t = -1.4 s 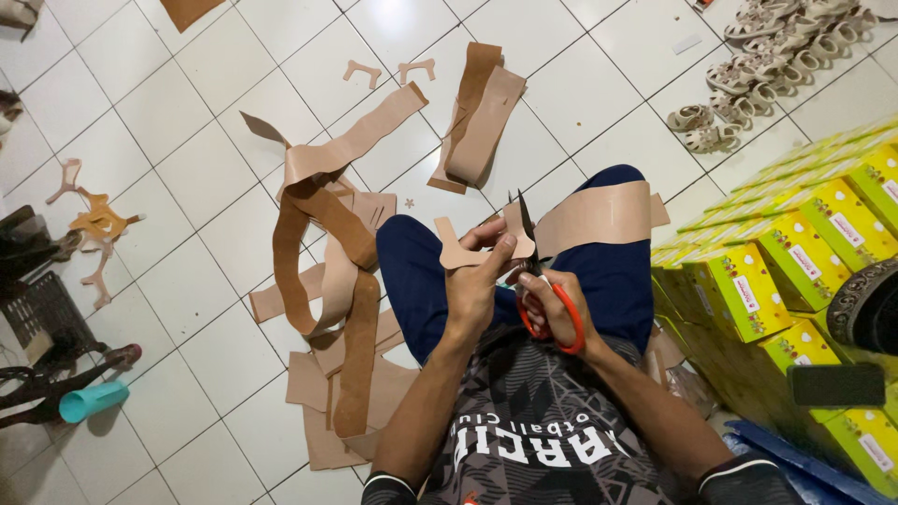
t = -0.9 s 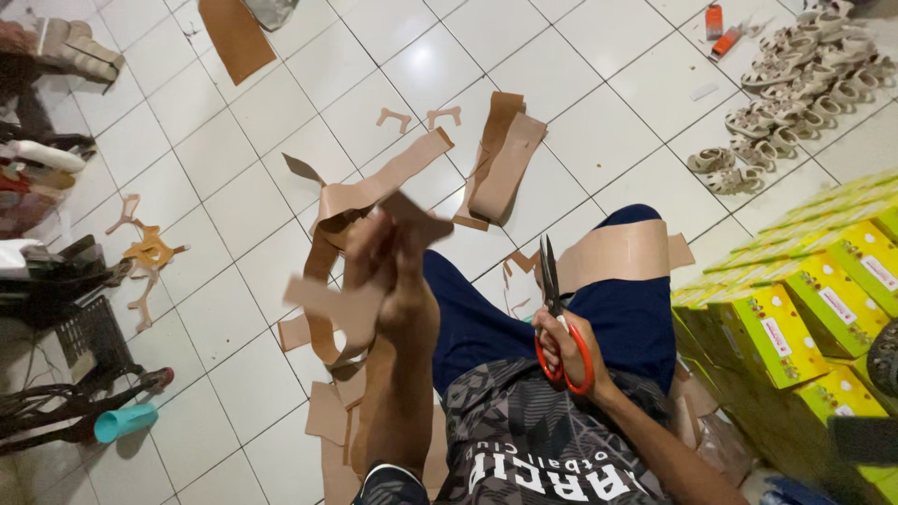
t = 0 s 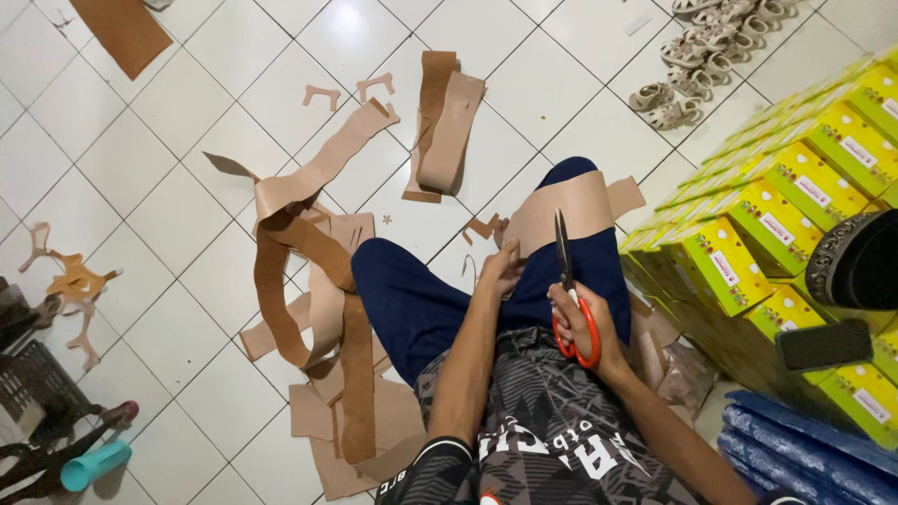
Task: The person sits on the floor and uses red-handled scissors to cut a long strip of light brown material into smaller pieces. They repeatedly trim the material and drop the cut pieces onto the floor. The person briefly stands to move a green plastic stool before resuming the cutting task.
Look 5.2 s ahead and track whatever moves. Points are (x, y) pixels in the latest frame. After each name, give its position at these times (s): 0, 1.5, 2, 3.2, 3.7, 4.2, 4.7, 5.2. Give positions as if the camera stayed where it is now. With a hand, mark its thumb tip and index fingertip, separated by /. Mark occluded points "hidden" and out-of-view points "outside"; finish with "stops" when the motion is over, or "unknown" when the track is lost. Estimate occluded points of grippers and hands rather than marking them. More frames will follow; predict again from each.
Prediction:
red-handled scissors: (568, 285) (495, 310) (500, 292) (546, 224) (505, 269) (519, 260) (499, 266) (508, 269)
long light brown strip: (561, 212) (559, 231) stops
light brown notched piece: hidden (420, 233) (436, 246) (451, 221) (406, 204) (409, 198) (449, 169) (449, 174)
left hand: (525, 220)/(534, 233) (426, 240)/(417, 238) (460, 256)/(447, 229) (473, 250)/(482, 243) (445, 220)/(442, 206) (435, 217)/(419, 184) (441, 215)/(426, 172) (448, 220)/(436, 179)
right hand: (554, 289)/(552, 303) (489, 311)/(477, 317) (494, 299)/(483, 304) (519, 238)/(523, 222) (498, 274)/(486, 276) (502, 274)/(506, 272) (491, 274)/(480, 267) (492, 278)/(491, 281)

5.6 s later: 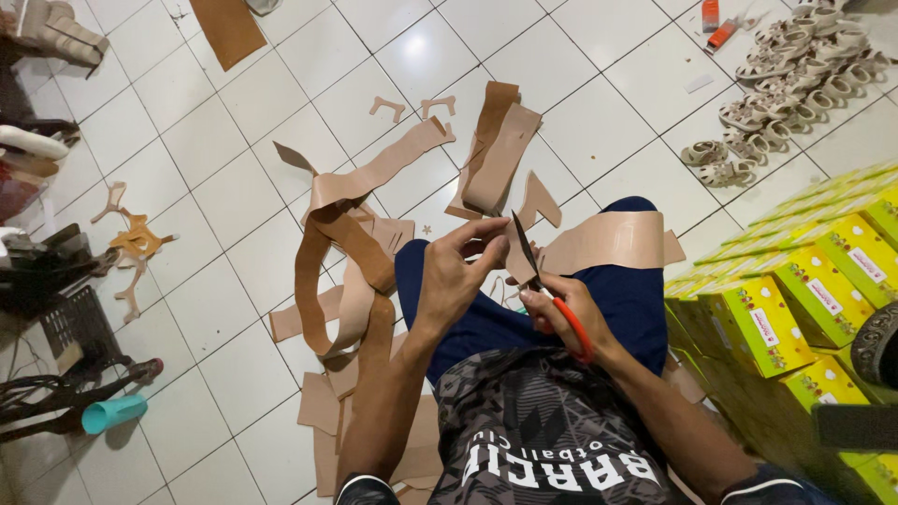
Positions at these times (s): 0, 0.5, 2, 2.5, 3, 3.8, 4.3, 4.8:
light brown notched piece: (526, 227) (532, 229) (518, 226) (518, 231) (530, 250) (549, 267) (555, 248) (536, 264)
left hand: (502, 239)/(503, 219) (508, 246)/(510, 228) (520, 251)/(506, 213) (512, 240)/(504, 211) (525, 250)/(504, 207) (514, 250)/(510, 232) (516, 250)/(511, 235) (499, 243)/(496, 236)
right hand: (524, 292)/(519, 300) (533, 293)/(516, 301) (532, 293)/(517, 300) (535, 298)/(522, 295) (536, 294)/(526, 297) (539, 290)/(519, 291) (539, 281)/(542, 307) (539, 280)/(533, 299)

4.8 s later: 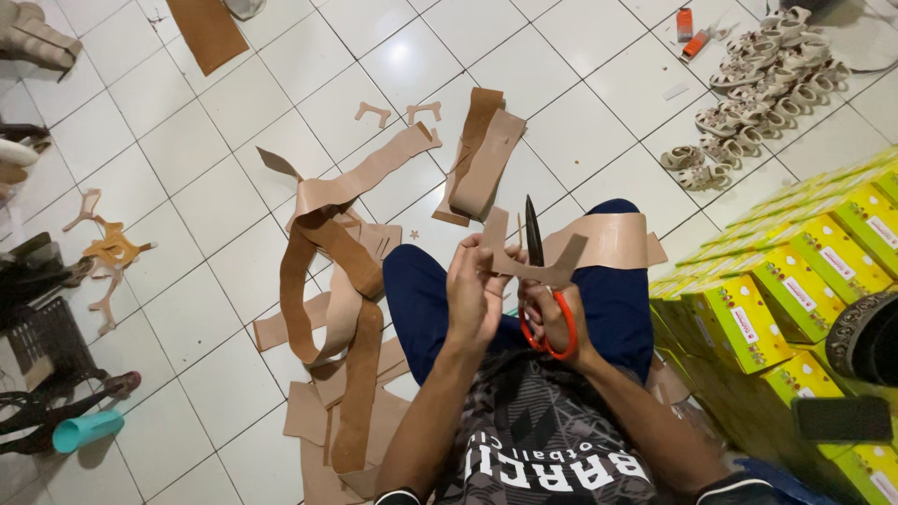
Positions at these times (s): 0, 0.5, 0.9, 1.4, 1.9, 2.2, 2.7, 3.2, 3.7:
red-handled scissors: (539, 278) (538, 290) (553, 280) (568, 253) (556, 260) (548, 261) (548, 260) (546, 261) (531, 263)
light brown notched piece: (526, 267) (472, 262) (482, 268) (484, 279) (482, 268) (477, 265) (478, 264) (477, 260) (456, 255)
left hand: (489, 246)/(486, 239) (487, 240)/(482, 239) (499, 257)/(496, 252) (524, 269)/(522, 262) (517, 267)/(502, 233) (510, 265)/(496, 232) (510, 266)/(497, 231) (506, 260)/(496, 228) (486, 248)/(476, 220)
right hand: (529, 282)/(523, 301) (525, 296)/(517, 297) (535, 286)/(535, 302) (539, 261)/(540, 253) (527, 268)/(526, 262) (522, 268)/(519, 265) (523, 267)/(519, 264) (522, 266)/(519, 263) (507, 265)/(503, 264)

